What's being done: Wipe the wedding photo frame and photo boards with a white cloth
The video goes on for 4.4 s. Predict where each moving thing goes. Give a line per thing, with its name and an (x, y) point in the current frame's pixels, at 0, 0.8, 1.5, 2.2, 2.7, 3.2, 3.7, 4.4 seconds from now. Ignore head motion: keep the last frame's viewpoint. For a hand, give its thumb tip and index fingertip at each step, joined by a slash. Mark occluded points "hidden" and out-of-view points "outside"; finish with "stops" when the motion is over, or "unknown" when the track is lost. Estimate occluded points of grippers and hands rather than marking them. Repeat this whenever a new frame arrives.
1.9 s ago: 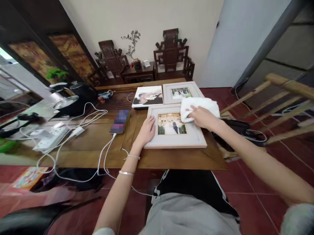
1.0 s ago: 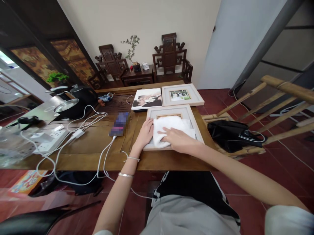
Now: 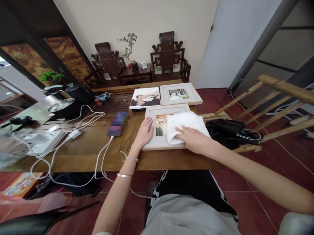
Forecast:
white cloth: (186, 127) (181, 109) (181, 116) (178, 136) (166, 109) (166, 128) (163, 102) (196, 106)
right hand: (187, 137)/(175, 137) (177, 119)/(170, 117) (180, 127)/(168, 123) (180, 150)/(166, 150) (160, 120)/(153, 119) (163, 142)/(154, 143) (158, 111)/(153, 112) (190, 114)/(185, 116)

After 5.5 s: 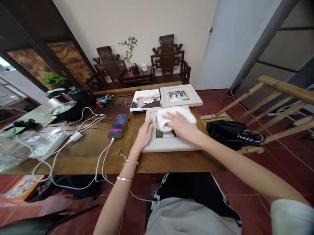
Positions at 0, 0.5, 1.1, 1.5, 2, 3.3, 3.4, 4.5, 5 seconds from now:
white cloth: (177, 119) (183, 110) (187, 132) (181, 108) (188, 137) (182, 126) (181, 120) (175, 116) (169, 127)
right hand: (173, 125)/(166, 127) (185, 119)/(177, 119) (188, 144)/(174, 141) (180, 117)/(171, 112) (188, 150)/(177, 151) (183, 137)/(168, 135) (182, 130)/(168, 126) (175, 127)/(163, 124) (169, 137)/(155, 138)

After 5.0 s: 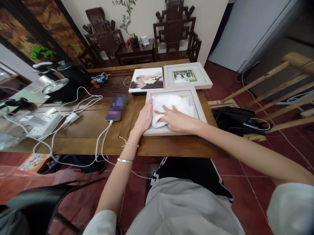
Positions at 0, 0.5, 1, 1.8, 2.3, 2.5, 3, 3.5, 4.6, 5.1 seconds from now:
white cloth: (172, 110) (188, 107) (173, 107) (192, 98) (200, 95) (203, 101) (209, 102) (209, 79) stops
framed wedding photo with golden backdrop: (173, 112) (173, 111) (172, 111) (173, 112) (171, 112) (171, 113) (157, 123) (163, 90) (222, 65) (234, 54)
framed wedding photo with green garden: (185, 76) (185, 76) (185, 76) (185, 76) (185, 76) (185, 76) (185, 76) (185, 76) (178, 76) (182, 76)
left hand: (152, 104)/(154, 99) (156, 107)/(158, 104) (151, 105)/(151, 96) (156, 109)/(157, 104) (153, 109)/(150, 98) (151, 110)/(143, 103) (136, 125)/(135, 128) (134, 91)/(136, 96) (175, 82)/(175, 84) (179, 82)/(178, 82)
right hand: (171, 121)/(156, 123) (191, 118)/(178, 121) (177, 120)/(165, 125) (185, 118)/(179, 120) (213, 124)/(208, 132) (210, 130)/(210, 138) (217, 131)/(212, 137) (242, 95)/(215, 89) (263, 88)/(265, 82) (281, 81)/(286, 74)

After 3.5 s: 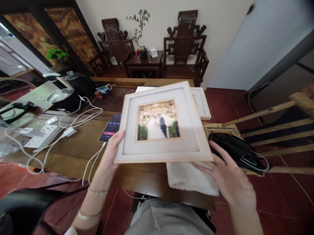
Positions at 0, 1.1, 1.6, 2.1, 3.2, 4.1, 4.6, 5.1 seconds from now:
white cloth: (191, 175) (191, 175) (191, 175) (191, 175) (191, 175) (193, 189) (194, 188) outside
framed wedding photo with golden backdrop: (159, 121) (219, 117) (232, 110) hidden (185, 102) stops
framed wedding photo with green garden: (200, 102) (180, 100) (183, 101) (188, 119) (161, 144) (161, 145) (160, 147) (158, 151)
left hand: (128, 130)/(131, 130) (174, 111)/(174, 112) (177, 113)/(176, 112) (156, 138)/(156, 134) (137, 167)/(136, 160) (136, 164)/(135, 155) (135, 164)/(133, 161) (136, 164)/(134, 162)
right hand: (232, 167)/(208, 144) (259, 151)/(263, 144) (279, 149)/(285, 143) unknown

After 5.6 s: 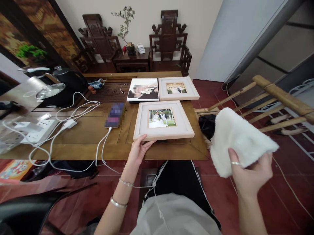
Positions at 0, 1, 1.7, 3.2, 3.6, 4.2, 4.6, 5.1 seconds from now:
white cloth: (238, 141) (191, 127) (158, 103) (186, 108) (194, 133) (178, 102) (182, 129) (177, 111)
left hand: (146, 136)/(146, 133) (145, 125)/(147, 116) (145, 124)/(152, 119) (144, 123)/(150, 115) stops
right hand: (225, 148)/(244, 142) (198, 140)/(182, 134) (156, 109)/(150, 110) (185, 116)/(175, 113) (197, 143)/(180, 138) (178, 113)/(166, 106) (185, 139)/(168, 138) (180, 121)/(166, 115)

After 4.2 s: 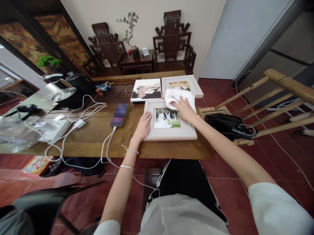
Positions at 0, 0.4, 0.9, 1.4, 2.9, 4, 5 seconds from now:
white cloth: (180, 100) (183, 126) (179, 108) (180, 115) (174, 122) (165, 120) (195, 123)
right hand: (181, 111)/(169, 104) (188, 137)/(170, 136) (183, 119)/(169, 113) (182, 126)/(168, 125) (179, 133)/(162, 131) (161, 132)/(153, 131) (189, 134)/(181, 136)

